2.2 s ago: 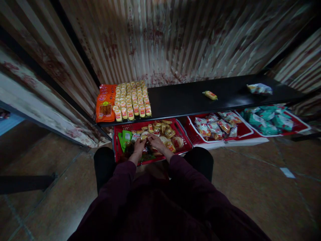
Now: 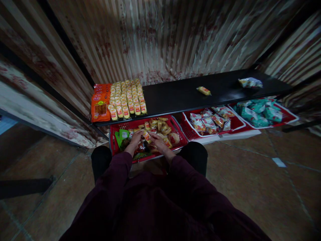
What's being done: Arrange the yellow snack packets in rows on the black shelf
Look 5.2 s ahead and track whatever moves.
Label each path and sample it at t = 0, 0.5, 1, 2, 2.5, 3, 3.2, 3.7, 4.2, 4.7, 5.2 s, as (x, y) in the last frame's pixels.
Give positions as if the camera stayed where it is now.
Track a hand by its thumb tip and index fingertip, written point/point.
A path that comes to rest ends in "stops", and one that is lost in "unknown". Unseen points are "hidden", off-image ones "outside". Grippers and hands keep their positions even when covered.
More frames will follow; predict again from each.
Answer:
yellow snack packet with red label: (146, 136) (149, 135) (148, 133) (156, 128) (156, 118) (153, 122) (154, 125) (149, 130) (149, 133) (155, 127) (158, 118)
left hand: (145, 131)/(145, 131) (148, 135)/(147, 135) (149, 135)/(148, 136) (154, 131)/(153, 129) (155, 124)/(154, 120) (154, 129)/(153, 125) (154, 130)/(152, 124) (150, 132)/(150, 129) (148, 133)/(148, 130) (152, 132)/(152, 127) (157, 125)/(157, 119)
right hand: (149, 137)/(148, 134) (151, 137)/(150, 134) (152, 137)/(151, 134) (159, 131)/(158, 129) (159, 122)/(158, 119) (156, 126)/(156, 123) (157, 129)/(156, 125) (156, 135)/(152, 130) (155, 134)/(151, 132) (155, 132)/(154, 129) (158, 123)/(157, 121)

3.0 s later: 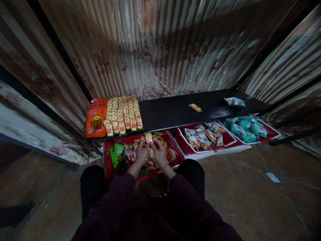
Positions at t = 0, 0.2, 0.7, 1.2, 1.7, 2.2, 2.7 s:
yellow snack packet with red label: (148, 139) (150, 141) (145, 147) (144, 151) (150, 144) (153, 135) (154, 124)
left hand: (149, 145)/(149, 141) (149, 147)/(148, 141) (145, 149)/(146, 146) (144, 151)/(143, 147) (148, 150)/(147, 144) (152, 143)/(152, 135) (154, 129)/(154, 124)
right hand: (152, 143)/(152, 139) (152, 146)/(152, 142) (152, 152)/(147, 147) (150, 152)/(146, 150) (150, 150)/(150, 147) (153, 140)/(152, 137) (156, 128)/(156, 125)

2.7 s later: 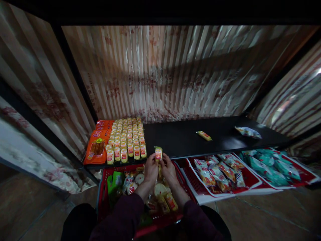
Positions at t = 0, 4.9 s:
yellow snack packet with red label: (159, 154) (144, 121)
left hand: (159, 160)/(159, 154) (155, 129)/(156, 130)
right hand: (161, 159)/(161, 154) (152, 130)/(149, 127)

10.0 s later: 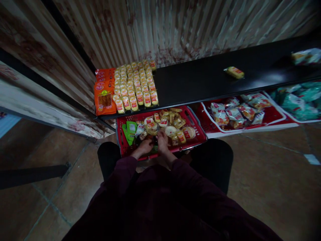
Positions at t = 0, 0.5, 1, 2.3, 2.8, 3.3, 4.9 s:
yellow snack packet with red label: hidden (151, 126) (151, 125) (152, 125) (154, 123) (163, 118) (161, 122)
right hand: (158, 133)/(159, 131) (158, 133)/(156, 131) (159, 127)/(156, 124) (160, 126)/(158, 124) (159, 122)/(157, 120) (163, 125)/(160, 119) (163, 126)/(164, 123)

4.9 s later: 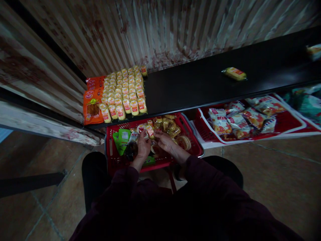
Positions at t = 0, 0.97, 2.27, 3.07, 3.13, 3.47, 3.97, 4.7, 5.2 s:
yellow snack packet with red label: (150, 132) (148, 131) (149, 135) (148, 134) (149, 134) (149, 137) (149, 135) (154, 136) (159, 130)
left hand: (149, 141)/(146, 130) (148, 136)/(148, 133) (148, 139)/(145, 134) (148, 141)/(146, 134) (148, 141)/(146, 134) (150, 141)/(147, 134) (151, 141)/(148, 133) (153, 146)/(156, 138) (156, 141)/(159, 130)
right hand: (153, 135)/(154, 132) (150, 136)/(149, 130) (152, 136)/(150, 133) (152, 134)/(151, 130) (153, 134)/(151, 130) (153, 134)/(150, 130) (154, 135)/(150, 132) (157, 139)/(155, 137) (161, 134)/(161, 131)

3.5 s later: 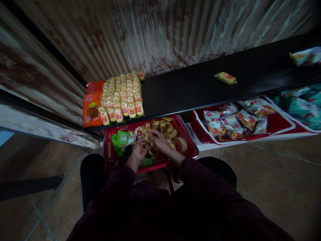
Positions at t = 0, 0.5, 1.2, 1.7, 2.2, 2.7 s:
yellow snack packet with red label: (146, 138) (146, 137) (151, 137) (156, 132) (155, 116) (155, 93)
left hand: (147, 143)/(145, 135) (148, 142)/(145, 135) (150, 147)/(153, 139) (152, 142)/(155, 131) (151, 126)/(155, 116) (154, 103)/(154, 95)
right hand: (150, 135)/(147, 132) (150, 136)/(147, 134) (153, 140)/(152, 138) (157, 135)/(158, 133) (155, 122)/(156, 117) (155, 98)/(157, 95)

